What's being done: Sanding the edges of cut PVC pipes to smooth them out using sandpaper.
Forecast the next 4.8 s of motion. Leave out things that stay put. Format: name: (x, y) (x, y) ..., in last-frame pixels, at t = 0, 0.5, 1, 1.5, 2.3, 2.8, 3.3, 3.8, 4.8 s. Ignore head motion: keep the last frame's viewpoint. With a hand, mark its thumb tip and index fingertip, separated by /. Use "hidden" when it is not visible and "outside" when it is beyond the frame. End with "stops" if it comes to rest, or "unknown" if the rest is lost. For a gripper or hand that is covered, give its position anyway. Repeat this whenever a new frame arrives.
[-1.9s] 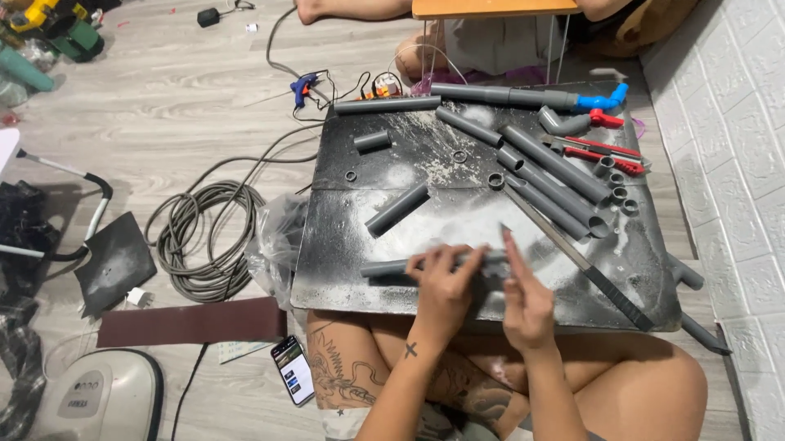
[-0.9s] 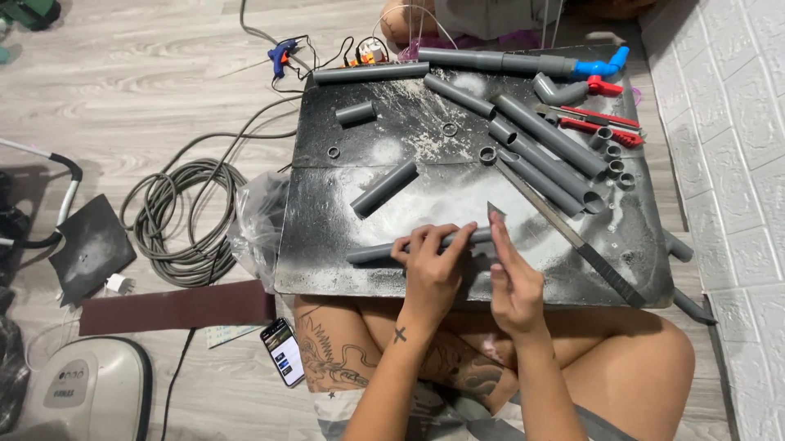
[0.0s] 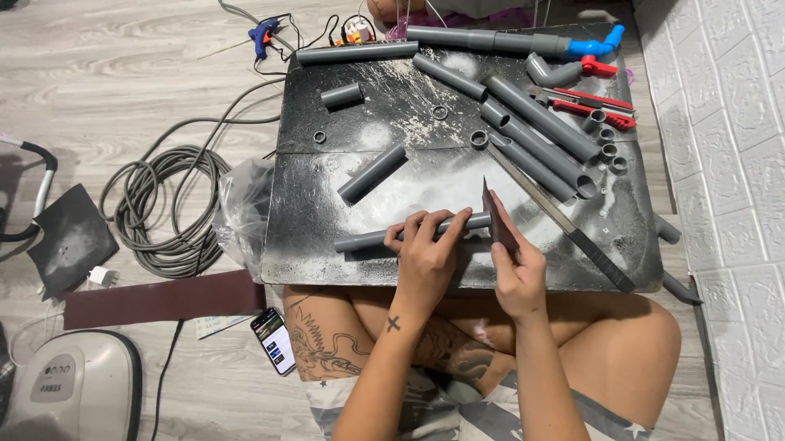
long narrow gray PVC pipe: (413, 233) (415, 232) (415, 230) (411, 234) (414, 249) (413, 250) (408, 248) (406, 250) (400, 253)
maroon sandpaper square: (494, 218) (496, 217) (493, 218) (519, 231) (498, 240) (500, 235) (496, 241) (491, 242) (491, 246)
left hand: (454, 225)/(473, 209) (453, 229)/(474, 211) (453, 226)/(473, 211) (457, 226)/(470, 212) (462, 241)/(476, 229) (453, 245)/(476, 234) (449, 245)/(474, 232) (448, 244)/(470, 233) (442, 246)/(467, 231)
right hand: (498, 240)/(495, 203) (499, 242)/(494, 198) (498, 244)/(493, 203) (520, 254)/(508, 233) (500, 267)/(504, 224) (500, 264)/(502, 222) (498, 268)/(499, 225) (493, 272)/(495, 228) (494, 272)/(493, 231)

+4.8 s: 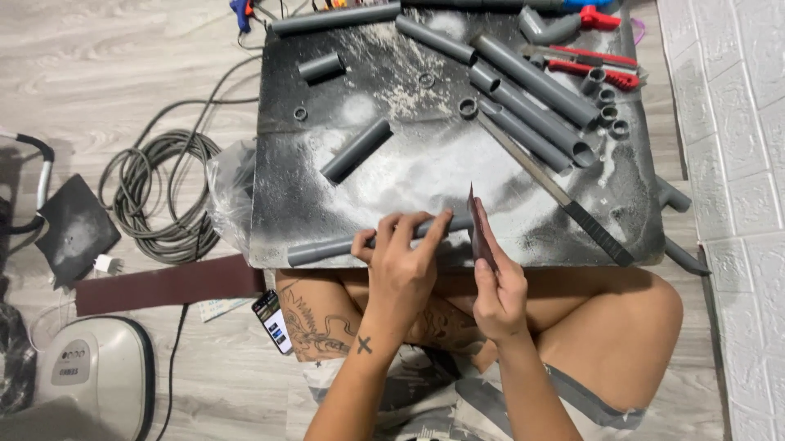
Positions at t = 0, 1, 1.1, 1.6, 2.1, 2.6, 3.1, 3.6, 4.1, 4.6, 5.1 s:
long narrow gray PVC pipe: (380, 239) (384, 219) (397, 224) (380, 227) (369, 238) (377, 239) (274, 238) (293, 230) (309, 200) (277, 182) (270, 194)
maroon sandpaper square: (478, 228) (480, 212) (494, 207) (476, 220) (471, 230) (499, 218) (646, 218) (543, 245) (585, 233) (587, 236) (584, 240)
short wide gray PVC pipe: (357, 151) (357, 151) (357, 151) (357, 151) (357, 151) (357, 151) (357, 151) (357, 151) (358, 142) (324, 107) (305, 126)
left hand: (426, 229)/(451, 213) (435, 219)/(458, 196) (444, 223)/(465, 205) (434, 226)/(450, 211) (428, 235)/(448, 212) (426, 235)/(450, 217) (305, 210)/(292, 193) (328, 209)/(307, 173) (342, 173)/(331, 152) (315, 156)/(304, 138) (295, 171)/(295, 145)
right hand: (482, 256)/(481, 211) (479, 248)/(480, 200) (488, 242)/(487, 201) (477, 253)/(475, 215) (483, 258)/(467, 272) (530, 237)/(509, 229) (666, 245)/(676, 205) (550, 284)/(551, 230) (593, 266)/(616, 238) (599, 266)/(617, 221) (598, 264)/(617, 233)

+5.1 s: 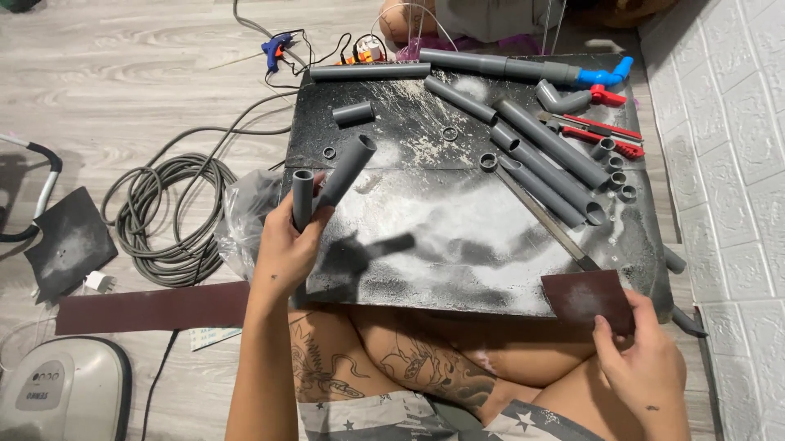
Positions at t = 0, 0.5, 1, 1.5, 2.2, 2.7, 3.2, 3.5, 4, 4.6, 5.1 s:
long narrow gray PVC pipe: (300, 230) (317, 251) (327, 249) (324, 251) (304, 167) (346, 230) (421, 330) (430, 338) (437, 347) (448, 346) (495, 358)
maroon sandpaper square: (587, 301) (581, 308) (581, 307) (579, 306) (580, 316) (539, 313) (496, 313) (494, 306) (484, 304) (512, 355) (572, 367)
short wide gray PVC pipe: (346, 172) (337, 190) (347, 207) (342, 200) (376, 137) (383, 118) stops
left hand: (328, 211)/(331, 187) (339, 242)/(342, 204) (354, 239)/(350, 216) (354, 241)/(345, 227) (353, 167)/(347, 145) (372, 219)/(392, 204) (456, 323)/(456, 303) (461, 323)/(456, 301) (475, 342)/(468, 337) (483, 342)/(479, 330) (531, 355)/(529, 343)
right hand: (601, 325)/(618, 297) (597, 327)/(614, 305) (594, 327)/(610, 307) (591, 327)/(610, 307) (575, 346)/(602, 309) (542, 345)/(563, 287) (506, 343)/(522, 288) (520, 348)/(531, 284) (507, 344)/(518, 300) (524, 363)/(510, 329) (581, 404)/(574, 373)

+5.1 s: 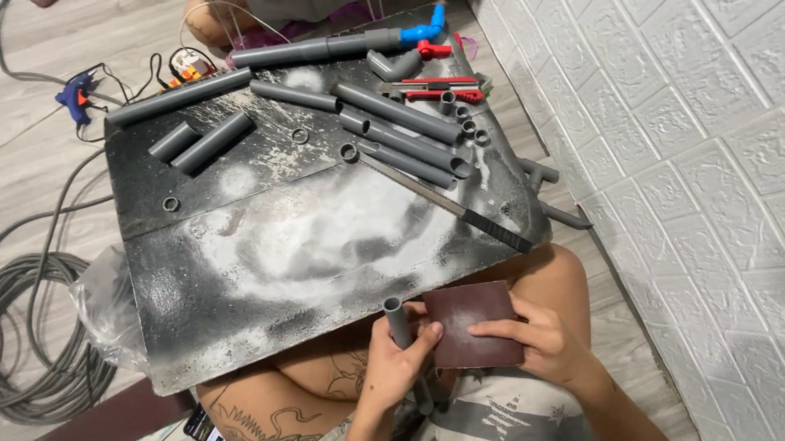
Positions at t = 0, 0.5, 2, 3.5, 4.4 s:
long narrow gray PVC pipe: (406, 345) (456, 321) (455, 347) (399, 384) (311, 402)
maroon sandpaper square: (472, 325) (575, 260) (457, 263) (452, 234) (445, 259)
saw blade with black handle: (446, 202) (446, 202) (417, 253) (378, 268) (317, 274)
gray PVC ring: (348, 153) (348, 153) (348, 153) (348, 153) (330, 173)
left hand: (436, 328)/(433, 316) (501, 304)/(495, 256) (502, 327)/(495, 316) (433, 363)/(420, 351) (323, 392)/(303, 350)
right hand: (489, 356)/(472, 332) (561, 298)/(566, 261) (475, 289)/(450, 261) (453, 265)/(439, 224) (452, 275)/(449, 264)

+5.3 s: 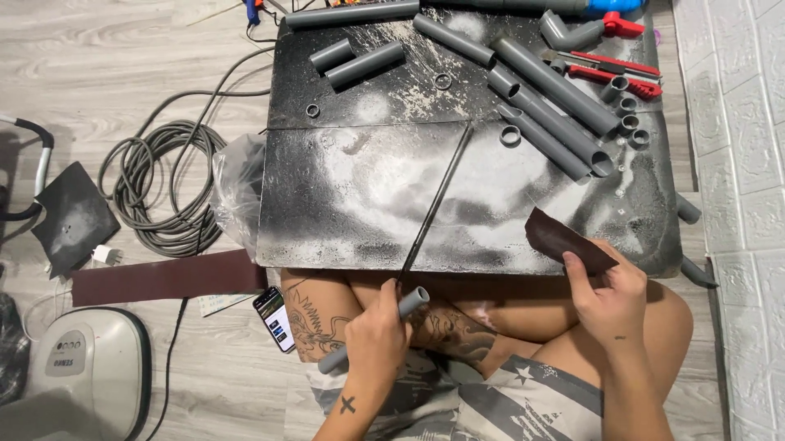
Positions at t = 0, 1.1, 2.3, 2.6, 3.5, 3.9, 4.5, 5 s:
long narrow gray PVC pipe: (379, 327) (372, 330) (277, 248) (290, 257) (518, 298) (413, 311) (389, 317) (389, 316)
maroon sandpaper square: (568, 243) (570, 238) (551, 260) (537, 266) (591, 304) (648, 243) (606, 217) (572, 199)
saw blade with black handle: (430, 216) (458, 205) (277, 150) (285, 150) stops
left hand: (395, 316)/(391, 280) (403, 309)/(415, 312) (287, 238)/(262, 213) (311, 252)/(303, 217) (556, 290)/(537, 301) (443, 312)/(462, 295) (402, 308)/(423, 292) (403, 307)/(421, 292)
right hand: (568, 257)/(572, 251) (572, 256)/(577, 246) (565, 311)/(566, 247) (551, 299)/(554, 253) (595, 342)/(592, 304) (653, 282)/(647, 238) (626, 247)/(616, 212) (591, 214)/(585, 193)

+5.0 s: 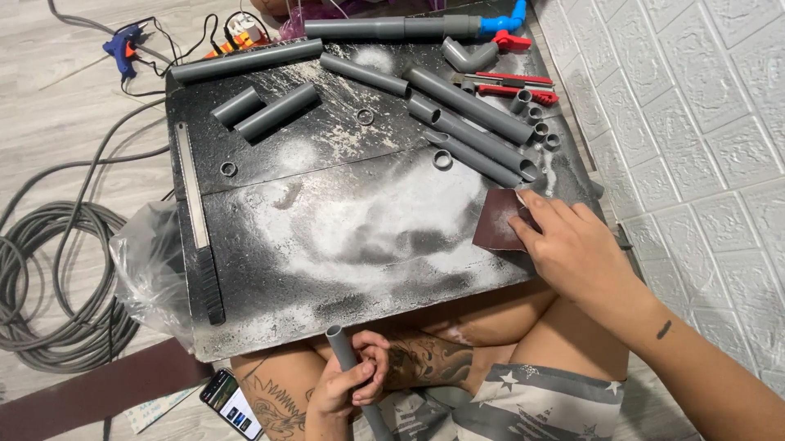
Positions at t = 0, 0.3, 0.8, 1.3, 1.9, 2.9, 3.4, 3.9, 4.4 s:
maroon sandpaper square: (509, 220) (490, 216) (466, 212) (527, 217) (510, 197) (447, 205) (410, 189) (372, 194) (323, 206)
right hand: (529, 232)/(519, 213) (511, 228)/(499, 208) (487, 226)/(469, 203) (554, 231)/(536, 206) (539, 222)/(513, 191) (468, 226)/(449, 196) (428, 199)/(411, 183) (389, 203)/(368, 188) (341, 210)/(321, 197)

